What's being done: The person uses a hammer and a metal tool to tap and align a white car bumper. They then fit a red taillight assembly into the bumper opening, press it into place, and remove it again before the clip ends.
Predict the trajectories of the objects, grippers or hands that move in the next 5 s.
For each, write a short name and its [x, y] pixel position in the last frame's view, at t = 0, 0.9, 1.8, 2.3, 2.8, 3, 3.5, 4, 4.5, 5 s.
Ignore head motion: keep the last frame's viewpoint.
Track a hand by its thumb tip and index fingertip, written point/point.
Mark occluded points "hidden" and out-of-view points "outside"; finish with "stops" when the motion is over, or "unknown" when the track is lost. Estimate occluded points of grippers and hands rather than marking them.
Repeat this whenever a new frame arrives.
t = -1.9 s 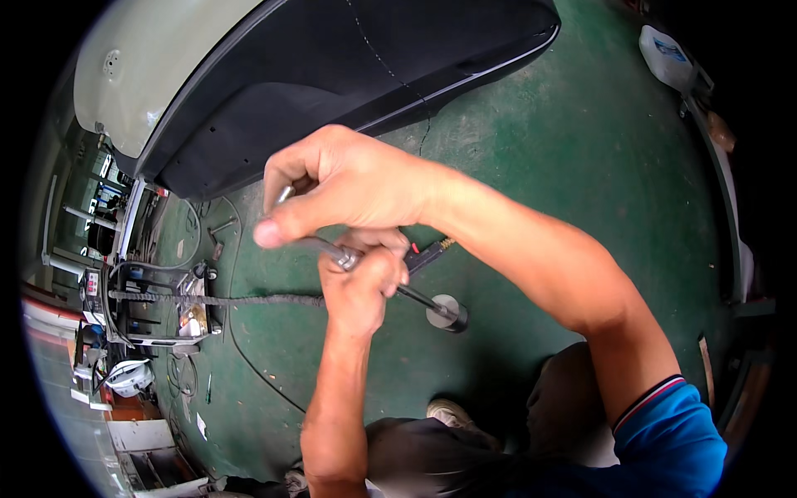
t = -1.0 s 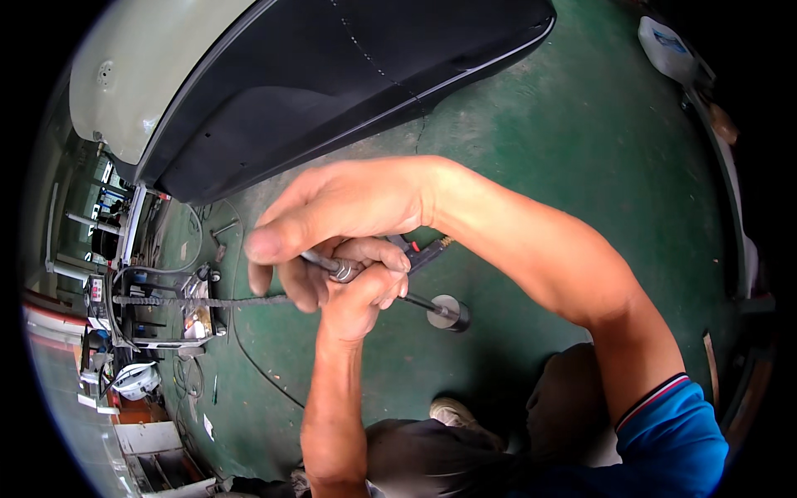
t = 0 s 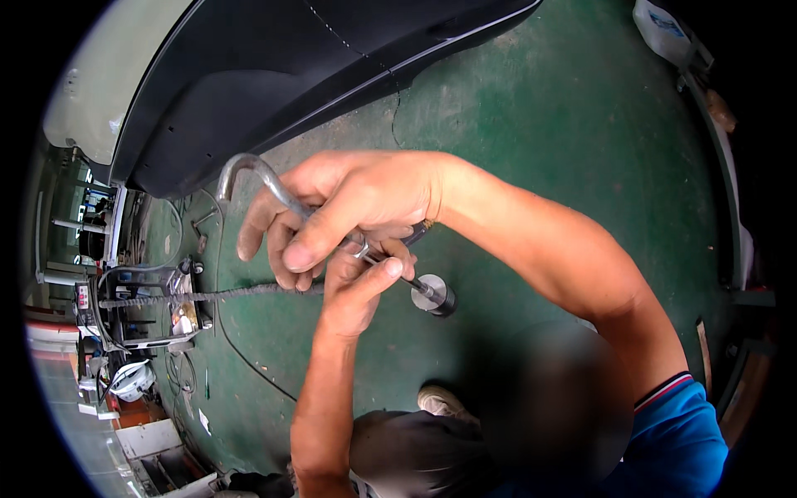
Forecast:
slide hammer with hook: [361, 251] [359, 225] [361, 237] [338, 243] [331, 249] [333, 243] outside hidden hidden hidden
left hand: [395, 260]/[404, 230] [373, 245]/[355, 223] [370, 246]/[365, 226] [345, 250]/[348, 235] [337, 224]/[320, 236] [335, 211]/[322, 220] unknown
right hand: [291, 269]/[264, 261] [332, 252]/[341, 212] [332, 243]/[331, 217] [310, 252]/[309, 225] [402, 312]/[399, 287] [423, 323]/[417, 292] outside/[517, 422] [167, 240]/[313, 76] [189, 25]/outside [138, 54]/outside

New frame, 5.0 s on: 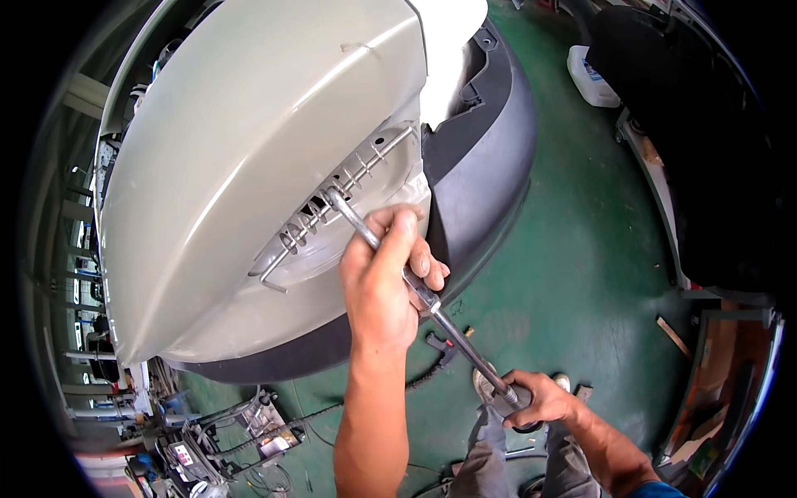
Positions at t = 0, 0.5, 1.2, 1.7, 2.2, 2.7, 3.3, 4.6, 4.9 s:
slide hammer with hook: [430, 303] [430, 307] [427, 303] [428, 313] [430, 323] [423, 305] [422, 315] [412, 322] [484, 409]
left hand: [396, 205]/[420, 211] [389, 212]/[422, 214] [384, 196]/[417, 202] [391, 197]/[418, 204] [385, 198]/[410, 205] [388, 205]/[412, 209] [377, 208]/[407, 214] [367, 216]/[392, 220] [463, 359]/[474, 360]
right hand: [506, 424]/[500, 388] [483, 409]/[483, 375] [496, 417]/[496, 382] [443, 363]/[453, 343] [423, 356]/[431, 335] [492, 410]/[487, 384] [489, 414]/[484, 381] [458, 394]/[458, 362] [532, 461]/[530, 446]

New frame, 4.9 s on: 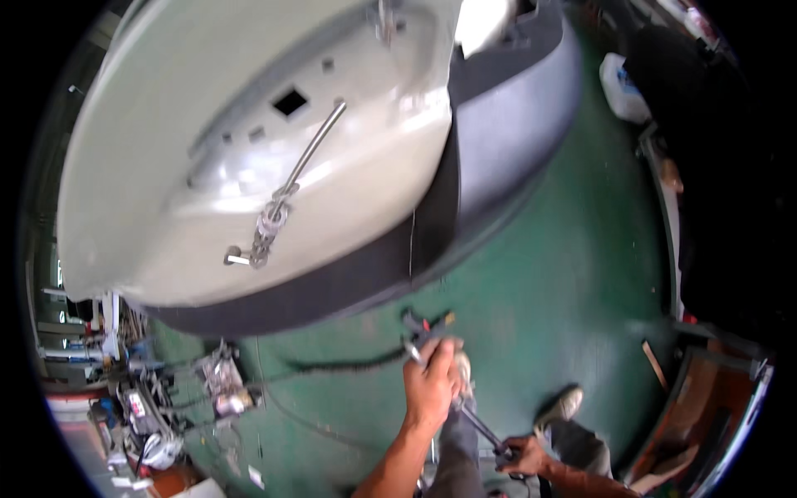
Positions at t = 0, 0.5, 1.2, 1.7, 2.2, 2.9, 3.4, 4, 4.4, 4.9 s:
slide hammer with hook: [461, 406] [552, 443] [574, 387] [528, 384] [533, 363] [539, 388] [539, 388] hidden hidden hidden
thin L-shaped metal rod: [289, 184] [289, 184] [336, 298] [323, 299] [305, 298] [428, 474] outside [266, 485] [266, 479] [256, 478]
bunch of metal washers: [269, 227] [269, 227] [325, 313] [310, 316] [296, 315] [495, 417] [411, 477] outside outside [379, 478]
left hand: [451, 345]/[462, 348] [582, 413]/[583, 402] [280, 331]/[284, 331] [274, 328]/[272, 326] [262, 332]/[265, 333] [355, 465]/[337, 455] outside/[233, 465] [151, 469]/[160, 435] [194, 420]/[220, 428] [221, 430]/[242, 434]
right hand: [498, 470]/[498, 454] [509, 475]/[504, 463] [564, 411]/[566, 406] [543, 412]/[545, 410] [549, 395]/[550, 389] [494, 370]/[461, 379] [442, 409]/[397, 419] outside/[284, 474] outside [391, 432]/[344, 444]

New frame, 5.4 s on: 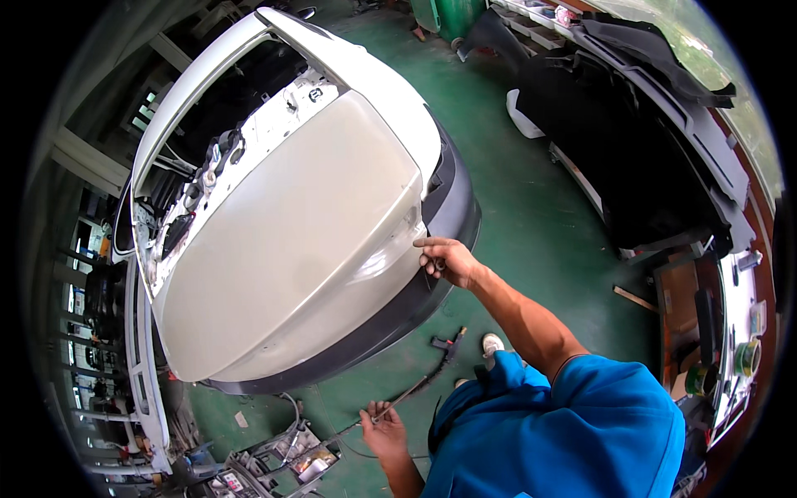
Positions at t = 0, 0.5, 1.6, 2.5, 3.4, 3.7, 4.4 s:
thin L-shaped metal rod: [396, 400] [410, 390] [417, 395] [429, 401] [380, 464] [358, 490] outside
bunch of metal washers: [440, 263] hidden hidden hidden [364, 411] [330, 449] [252, 462]
left hand: [357, 412]/[371, 405] [369, 402]/[384, 393] [381, 397]/[397, 392] [389, 408]/[404, 402] [351, 466]/[358, 466] [345, 486]/[348, 484] outside/[280, 497]
right hand: [427, 242]/[416, 248] [404, 226]/[404, 224] [410, 220]/[410, 220] [405, 223]/[404, 229] [348, 404]/[354, 409] [320, 446]/[323, 448] [248, 464]/[251, 466]

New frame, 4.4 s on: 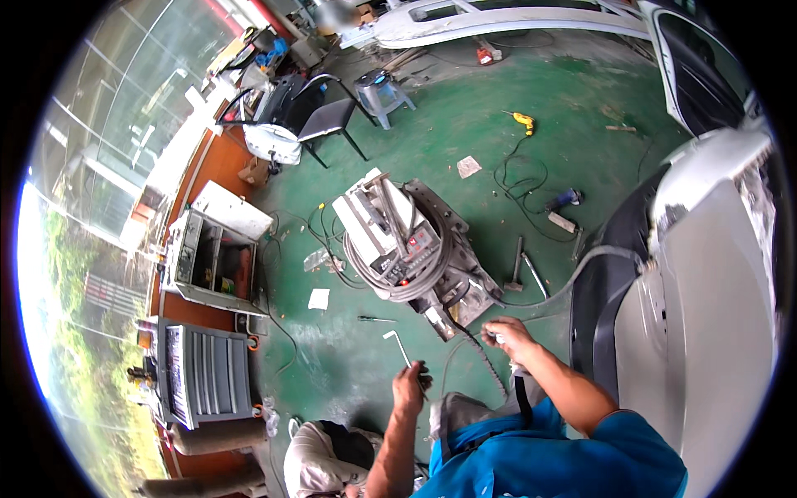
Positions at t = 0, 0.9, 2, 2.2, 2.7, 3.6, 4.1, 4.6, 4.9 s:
steel body hammer: [391, 218] [391, 218] [552, 410] outside outside hidden hidden hidden hidden
left hand: [414, 363]/[423, 363] [370, 250]/[368, 238] [531, 424]/[533, 416] outside unknown
right hand: [487, 325]/[484, 327] [412, 252]/[412, 248] [530, 472]/[531, 458] outside outside unknown

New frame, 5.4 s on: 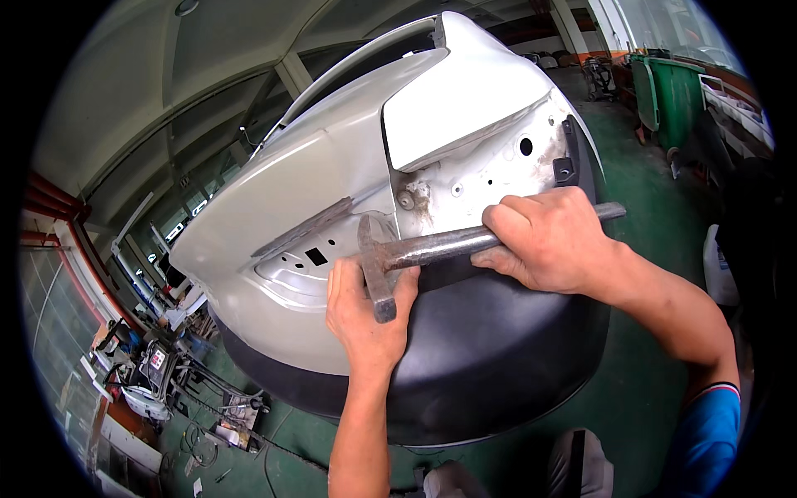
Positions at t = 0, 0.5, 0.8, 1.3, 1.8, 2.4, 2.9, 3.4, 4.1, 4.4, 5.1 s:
steel body hammer: [471, 240] [467, 244] [470, 245] [456, 266] [444, 332] [455, 316] [585, 388] [607, 455] [615, 490] outside outside
left hand: [410, 272]/[382, 268] [411, 269]/[381, 265] [407, 271]/[376, 258] [410, 275]/[378, 267] [407, 275]/[378, 271] [400, 274]/[372, 271] [393, 273]/[366, 275] [391, 202]/[351, 171] [390, 196]/[332, 102] [387, 216]/[340, 126] [332, 239]/[334, 139]
right hand: [478, 276]/[509, 242] [474, 265]/[511, 238] [474, 268]/[510, 240] [466, 295]/[504, 264] [467, 324]/[505, 284] [477, 328]/[521, 285] [595, 405]/[600, 393] [627, 458]/[634, 455] [599, 491]/[611, 490] outside outside

